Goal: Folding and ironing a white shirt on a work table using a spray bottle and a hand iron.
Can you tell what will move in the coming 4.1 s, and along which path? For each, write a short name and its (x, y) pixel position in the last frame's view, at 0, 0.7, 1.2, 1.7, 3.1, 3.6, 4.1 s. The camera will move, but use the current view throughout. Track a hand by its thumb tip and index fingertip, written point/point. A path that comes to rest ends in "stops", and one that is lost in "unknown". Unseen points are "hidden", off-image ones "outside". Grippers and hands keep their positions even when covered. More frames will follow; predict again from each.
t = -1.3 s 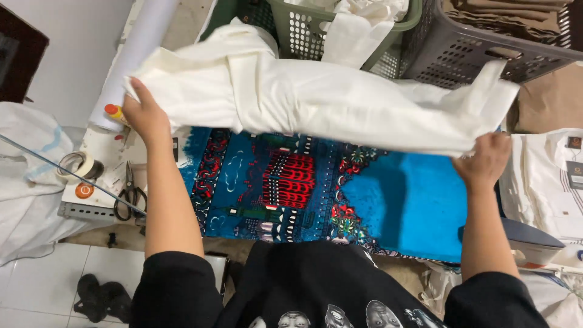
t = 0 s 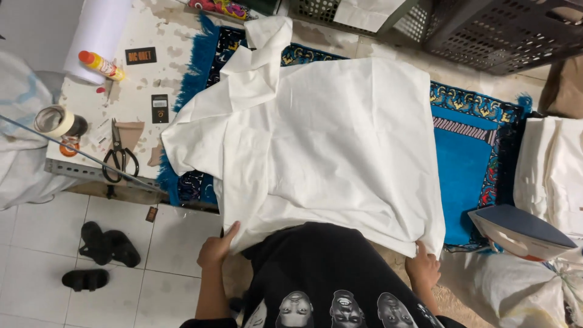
white shirt: (323, 150) (335, 126) (368, 66) (329, 138) (320, 135) (320, 139) (324, 138)
left hand: (239, 222)/(222, 244) (206, 90)/(222, 77) outside (184, 209)/(176, 214) (191, 199)/(190, 194) (174, 194)/(165, 199) (179, 197)/(171, 200)
right hand: (413, 254)/(418, 241) (426, 189)/(411, 182) (477, 191)/(501, 188) (436, 229)/(439, 229) (429, 244)/(430, 235) (434, 247)/(429, 262) (439, 268)/(441, 267)

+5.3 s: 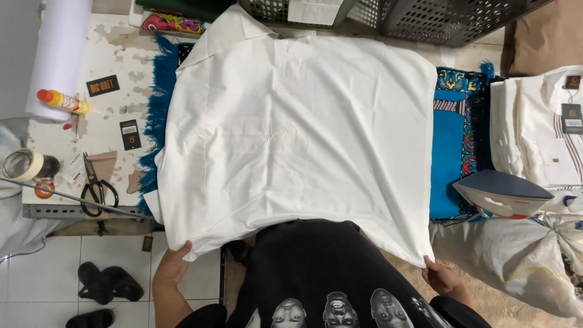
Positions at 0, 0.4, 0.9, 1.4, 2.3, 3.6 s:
white shirt: (299, 135) (297, 129) (327, 67) (313, 117) (314, 131) (314, 137)
left hand: (190, 240)/(192, 232) (138, 183)/(154, 197) (98, 66)/(109, 66) (224, 158)/(206, 153) (216, 256)/(205, 249) (177, 205)/(171, 207)
right hand: (423, 254)/(422, 258) (459, 169)/(448, 162) outside/(579, 84) (441, 201)/(441, 203) (445, 205)/(448, 209) (445, 217)/(446, 219)

